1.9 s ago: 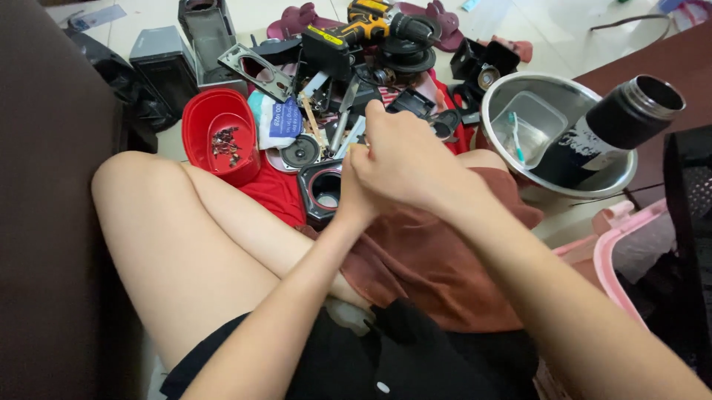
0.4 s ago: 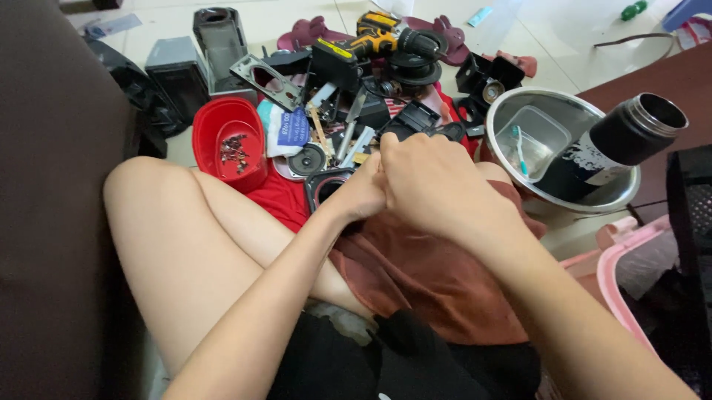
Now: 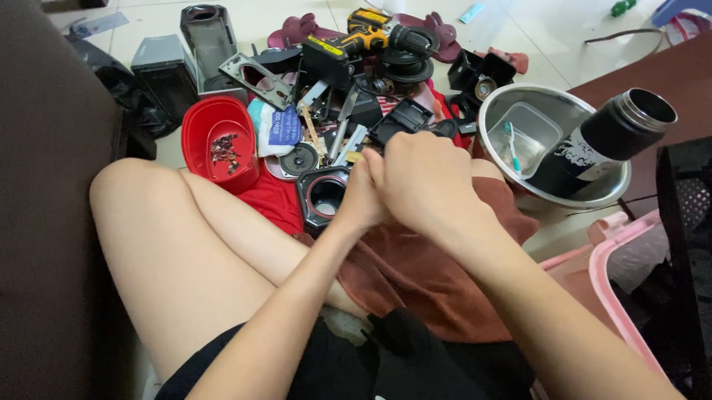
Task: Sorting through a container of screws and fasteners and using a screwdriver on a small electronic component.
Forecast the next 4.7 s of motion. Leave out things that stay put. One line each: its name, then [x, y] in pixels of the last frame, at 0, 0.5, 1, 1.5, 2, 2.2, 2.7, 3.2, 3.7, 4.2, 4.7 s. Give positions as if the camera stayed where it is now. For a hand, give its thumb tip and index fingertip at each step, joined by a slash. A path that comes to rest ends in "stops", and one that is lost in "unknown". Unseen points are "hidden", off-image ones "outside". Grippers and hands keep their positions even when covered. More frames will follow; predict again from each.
yellow and red screwdriver: hidden [382, 184] [395, 177] [483, 186] [410, 175] [384, 173] [376, 172] [364, 173] [353, 184] [355, 182] [350, 170]
black speaker housing with red ring: [324, 197] [324, 197] [324, 197] [341, 204] [332, 200] [323, 201] [319, 201] [320, 200] [322, 202] [282, 210] [282, 210]
left hand: [413, 187]/[394, 186] [413, 196]/[405, 179] [395, 221]/[392, 194] [339, 236]/[321, 172] [353, 222]/[306, 176] [345, 229]/[304, 175] [345, 231]/[307, 174] [345, 231]/[308, 173] [337, 229]/[314, 183] [401, 216]/[373, 171] [375, 194]/[368, 200]
right hand: [377, 151]/[408, 172] [388, 148]/[415, 155] [381, 183]/[386, 179] [471, 170]/[480, 176] [394, 163]/[404, 165] [363, 164]/[377, 169] [354, 164]/[371, 161] [341, 174]/[358, 168] [346, 196]/[366, 170] [324, 157]/[398, 183] [330, 171]/[385, 174]

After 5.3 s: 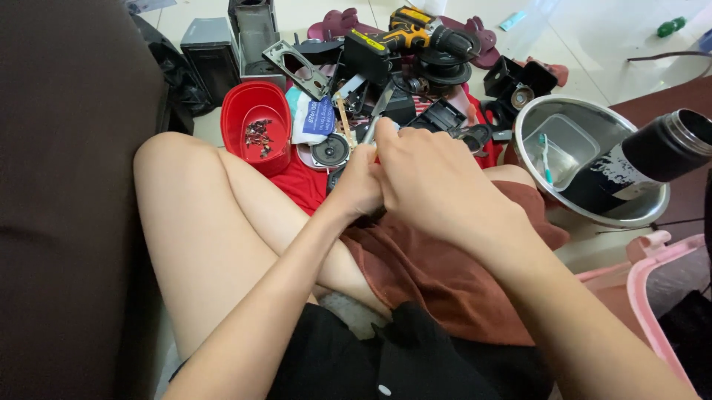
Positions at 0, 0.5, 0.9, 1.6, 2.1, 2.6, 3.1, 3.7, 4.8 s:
left hand: [405, 182]/[390, 190] [417, 189]/[396, 185] [420, 197]/[406, 181] [389, 184]/[387, 186] [395, 185]/[392, 192] [404, 211]/[401, 207] [388, 196]/[393, 190] [389, 194]/[390, 183] [391, 177]/[391, 195]
right hand: [379, 161]/[408, 155] [375, 144]/[423, 159] [385, 149]/[420, 156] [380, 172]/[397, 161] [384, 158]/[418, 159] [373, 162]/[415, 162] [367, 167]/[416, 176] [387, 182]/[400, 170] [365, 162]/[406, 170]

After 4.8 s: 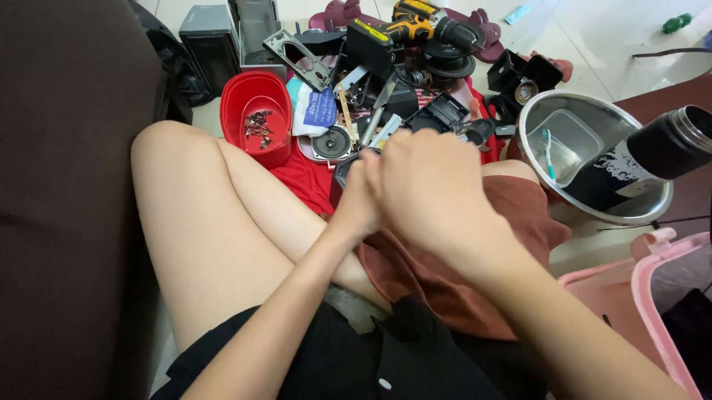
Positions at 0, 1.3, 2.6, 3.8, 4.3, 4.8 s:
left hand: [395, 172]/[394, 191] [410, 180]/[408, 186] [402, 166]/[401, 164] [413, 176]/[399, 155] [411, 175]/[402, 153] [413, 167]/[410, 145]
right hand: [370, 157]/[412, 166] [368, 160]/[408, 169] [362, 164]/[392, 178] [361, 166]/[410, 168] [362, 165]/[411, 168] [359, 173]/[395, 164]

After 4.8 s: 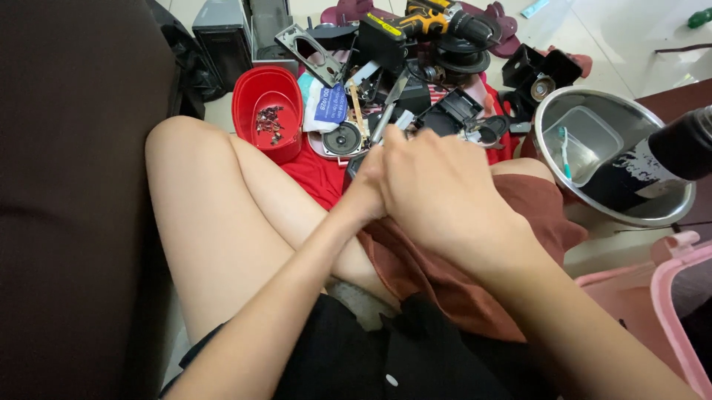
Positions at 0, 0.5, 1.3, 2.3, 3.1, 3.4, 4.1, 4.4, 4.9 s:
yellow and red screwdriver: [392, 155] [392, 159] [393, 175] hidden hidden hidden hidden hidden hidden
left hand: [428, 159]/[426, 137] [404, 161]/[409, 165] [435, 191]/[423, 143] [427, 177]/[416, 137] [425, 177]/[416, 142] [418, 166]/[409, 136] [437, 202]/[428, 176] [401, 175]/[395, 151] [428, 191]/[421, 169]
right hand: [373, 164]/[410, 156] [393, 163]/[421, 157] [404, 119]/[427, 127] [375, 133]/[417, 145] [381, 127]/[412, 120] [390, 155]/[405, 140] [380, 141]/[414, 146] [386, 169]/[415, 150] [389, 141]/[421, 146]

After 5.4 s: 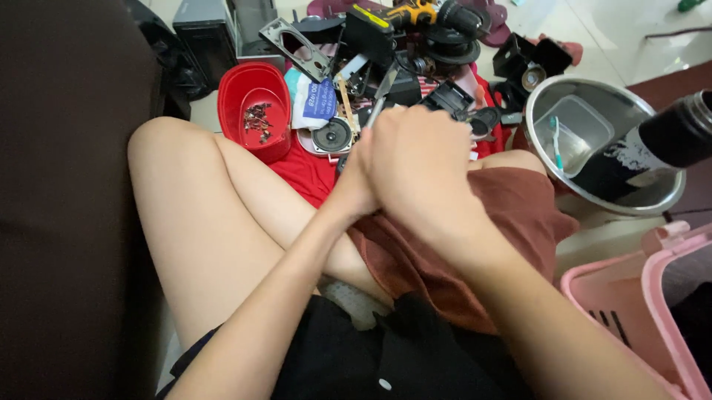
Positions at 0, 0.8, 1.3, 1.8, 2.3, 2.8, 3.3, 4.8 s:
yellow and red screwdriver: hidden [386, 135] [507, 115] [491, 185] [485, 187] [509, 175] [467, 151] [393, 126]
black speaker housing with red ring: [342, 167] [342, 167] [342, 167] [373, 162] [366, 162] [374, 155] [376, 162] hidden
left hand: [418, 190]/[410, 171] [423, 198]/[419, 179] [349, 185]/[328, 149] [371, 209]/[344, 140] [356, 217]/[334, 126] [383, 191]/[339, 142] [376, 198]/[351, 138] [400, 149]/[398, 149]
right hand: [374, 129]/[404, 135] [364, 129]/[419, 142] [541, 83]/[535, 109] [520, 168]/[515, 186] [515, 171]/[510, 185] [544, 164]/[542, 181] [482, 126]/[486, 140] [387, 124]/[432, 127]

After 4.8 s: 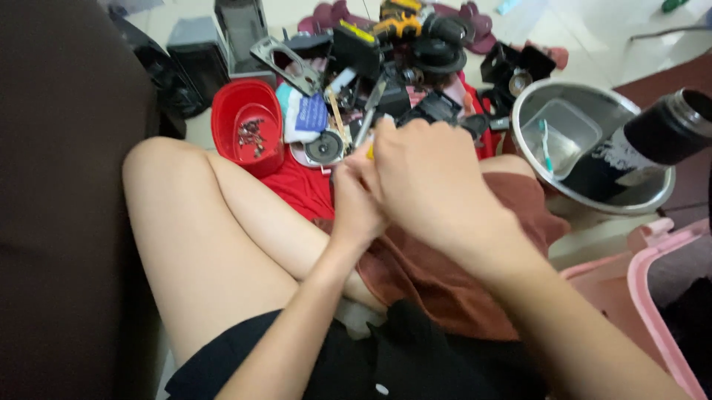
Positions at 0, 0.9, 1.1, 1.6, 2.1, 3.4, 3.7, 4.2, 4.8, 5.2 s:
left hand: [380, 174]/[378, 174] [391, 165]/[383, 169] [376, 157]/[368, 156] [390, 179]/[384, 166] [373, 178]/[367, 192] [362, 161]/[354, 175] [379, 178]/[371, 191] [375, 171]/[365, 182] [382, 192]/[372, 202] [379, 175]/[368, 184]
right hand: [361, 154]/[404, 155] [361, 166]/[402, 165] [364, 170]/[368, 152] [344, 147]/[397, 146] [340, 161]/[386, 164] [354, 174]/[367, 153] [346, 164]/[383, 163] [355, 177]/[372, 161] [350, 169]/[373, 162] [353, 156]/[385, 158]

